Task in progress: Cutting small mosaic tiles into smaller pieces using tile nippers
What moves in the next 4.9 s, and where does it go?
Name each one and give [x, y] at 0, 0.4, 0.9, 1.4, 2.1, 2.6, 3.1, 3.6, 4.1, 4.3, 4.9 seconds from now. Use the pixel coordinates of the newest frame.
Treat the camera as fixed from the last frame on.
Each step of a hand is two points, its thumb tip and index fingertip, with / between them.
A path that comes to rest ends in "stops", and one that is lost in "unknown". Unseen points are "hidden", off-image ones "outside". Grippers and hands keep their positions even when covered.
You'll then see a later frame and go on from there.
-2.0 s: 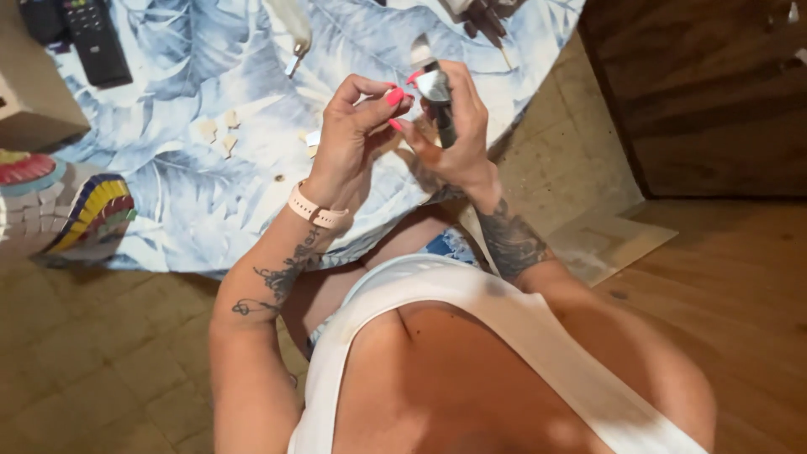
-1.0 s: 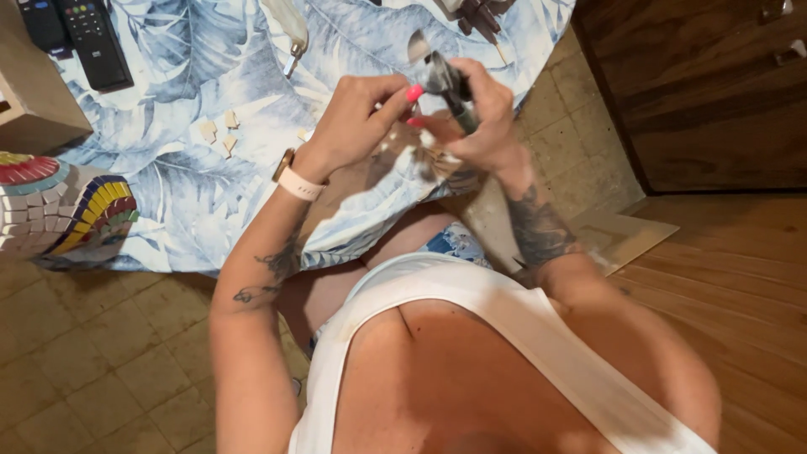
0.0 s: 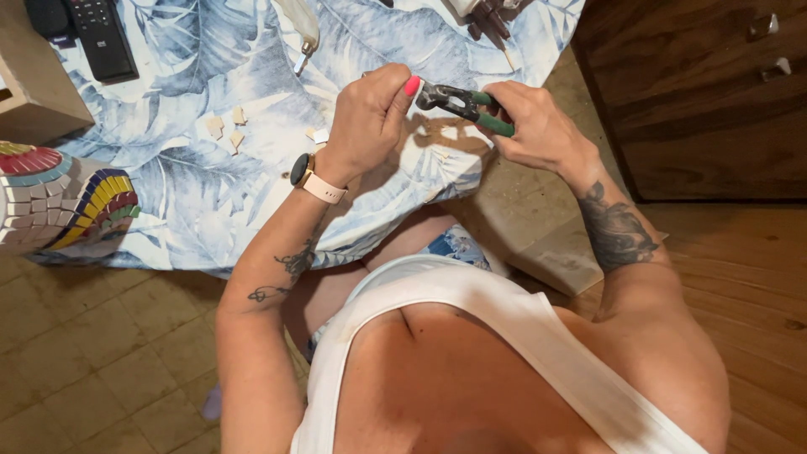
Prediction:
green-handled tile nippers: [463, 103] [463, 106] [468, 107] [470, 106] [472, 99] [468, 78] [459, 78] [445, 109] [468, 108] [462, 111] [462, 113]
small white mosaic tile: [419, 90] [418, 91] [423, 93] [427, 97] [421, 94] [421, 93] [419, 99] [417, 127] [412, 94] [414, 99] [417, 104]
left hand: [411, 82]/[397, 106] [411, 84]/[397, 108] [416, 89]/[401, 112] [420, 93]/[407, 118] [417, 88]/[403, 117] [405, 100]/[415, 121] [397, 95]/[413, 126] [420, 126]/[420, 140] [408, 87]/[395, 119] [407, 90]/[396, 114] [409, 95]/[398, 115]
right hand: [491, 120]/[489, 114] [497, 120]/[493, 118] [498, 119]/[489, 112] [502, 121]/[493, 113] [495, 114]/[493, 112] [416, 111]/[453, 75] [422, 107]/[438, 85] [434, 123]/[433, 93] [498, 125]/[495, 117] [494, 132]/[485, 116] [497, 127]/[485, 115]

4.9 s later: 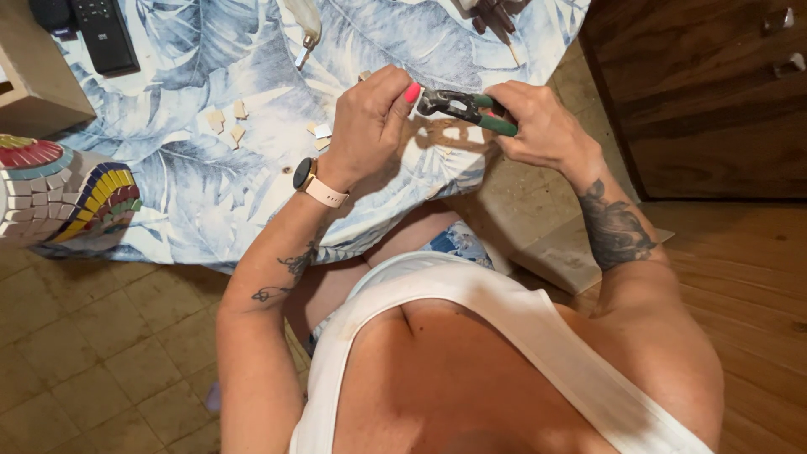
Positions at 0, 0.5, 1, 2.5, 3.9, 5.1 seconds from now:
green-handled tile nippers: [465, 107] [466, 109] [469, 108] [470, 111] [470, 110] [466, 59]
left hand: [411, 88]/[400, 108] [412, 90]/[402, 110] [415, 90]/[408, 111] [418, 96]/[406, 116] [417, 95]/[407, 116] [324, 137]/[311, 119]
right hand: [501, 121]/[489, 109] [503, 122]/[493, 119] [499, 119]/[489, 113] [498, 120]/[492, 122] [504, 122]/[492, 120] [448, 97]/[444, 82]

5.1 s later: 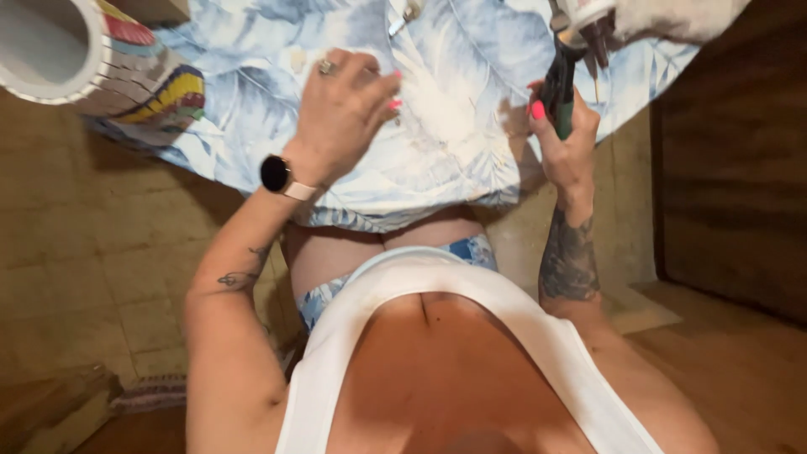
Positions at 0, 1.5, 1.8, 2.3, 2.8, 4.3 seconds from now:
green-handled tile nippers: [564, 73] [555, 98] [548, 110] [541, 116] [541, 117] [564, 85]
small white mosaic tile: hidden [510, 79] [506, 74] [504, 92] [504, 96] [520, 96]
left hand: [400, 105]/[394, 83] [505, 76]/[504, 90] [502, 68]/[481, 93] [502, 82]/[478, 102] [502, 87]/[478, 103] [501, 88]/[506, 128]
right hand: [532, 104]/[533, 89] [547, 118]/[554, 96] [571, 136]/[564, 110] [565, 139]/[561, 115] [564, 140]/[562, 122] [507, 105]/[556, 78]

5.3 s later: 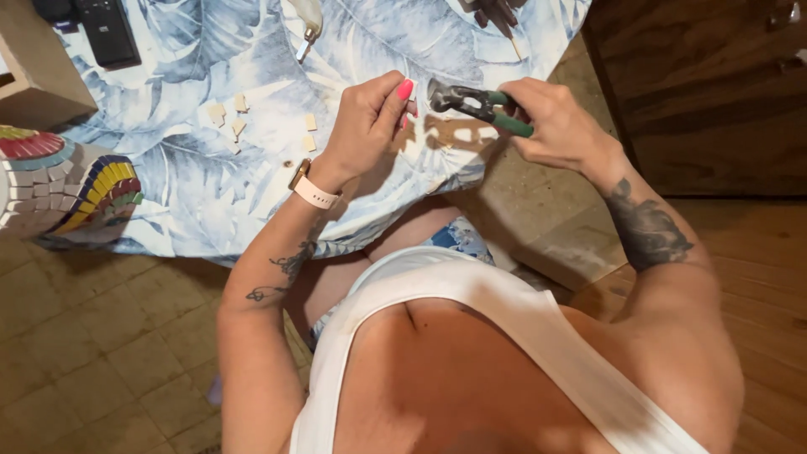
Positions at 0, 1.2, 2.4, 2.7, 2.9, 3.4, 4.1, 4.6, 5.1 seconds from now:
green-handled tile nippers: [479, 105] [467, 106] [473, 105] [474, 104] [474, 104] [470, 107] [469, 107] [470, 108] [521, 25]
small white mosaic tile: [411, 90] [414, 102] [422, 100] [424, 101] [423, 101] [422, 99] [421, 99] [421, 101] [377, 166]
left hand: [408, 86]/[404, 120] [407, 97]/[397, 114] [414, 94]/[408, 114] [414, 97]/[410, 115] [414, 96]/[410, 117] [415, 95]/[407, 110] [413, 94]/[409, 111] [414, 97]/[406, 116] [379, 142]/[370, 160]
right hand: [516, 124]/[501, 106] [507, 117]/[502, 111] [514, 119]/[498, 103] [517, 119]/[504, 109] [510, 114]/[506, 115] [514, 124]/[496, 111] [508, 122]/[491, 105] [507, 119]/[501, 116] [486, 67]/[480, 59]

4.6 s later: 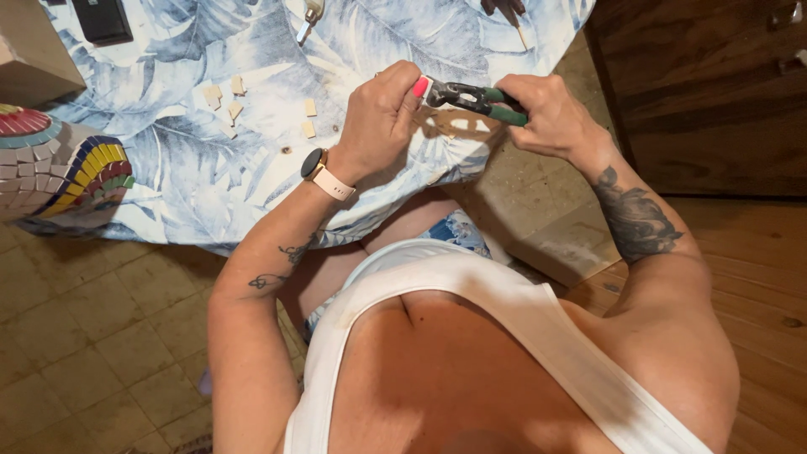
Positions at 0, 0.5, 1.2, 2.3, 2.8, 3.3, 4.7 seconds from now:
green-handled tile nippers: [474, 98] [531, 12] [466, 32] [458, 73] [458, 85] [461, 89] [465, 96]
small white mosaic tile: [426, 88] [379, 155] hidden hidden hidden hidden hidden
small cream mosaic tile: [310, 108] hidden hidden [378, 49] [405, 79] [409, 85] [415, 91]
left hand: [420, 84]/[410, 104] [383, 129]/[373, 149] [342, 108]/[289, 110] [374, 41]/[363, 80] [400, 72]/[387, 93] [403, 78]/[392, 99] [410, 86]/[402, 101]
right hand: [512, 110]/[506, 108] [494, 55]/[488, 47] [449, 63]/[453, 56] [485, 94]/[473, 78] [495, 99]/[480, 83] [500, 102]/[493, 94] [503, 109]/[491, 106]

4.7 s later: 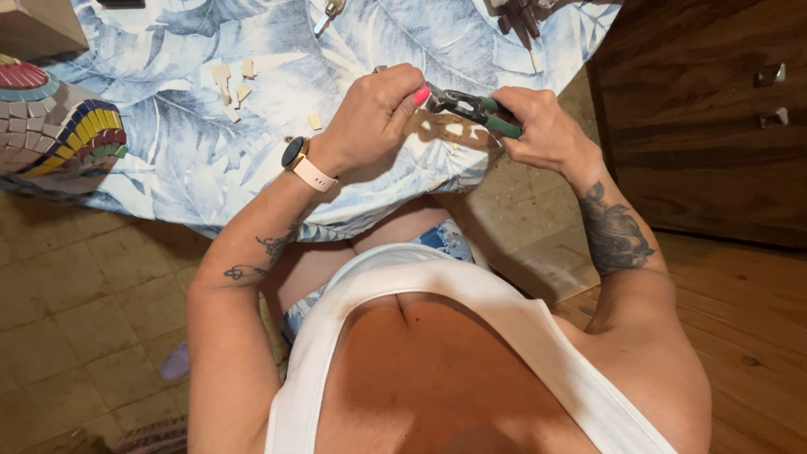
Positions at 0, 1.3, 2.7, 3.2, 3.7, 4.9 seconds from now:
green-handled tile nippers: [473, 108] [484, 80] [468, 104] [466, 104] [475, 109] [475, 107]
left hand: [424, 92]/[413, 105] [427, 87]/[432, 130] [421, 76]/[402, 104] [418, 78]/[404, 102] [431, 84]/[415, 107] [430, 83]/[418, 104]
right hand: [508, 125]/[497, 122] [440, 108]/[456, 79] [505, 132]/[494, 115] [501, 129]/[496, 119] [512, 131]/[512, 124] [509, 124]/[504, 117]

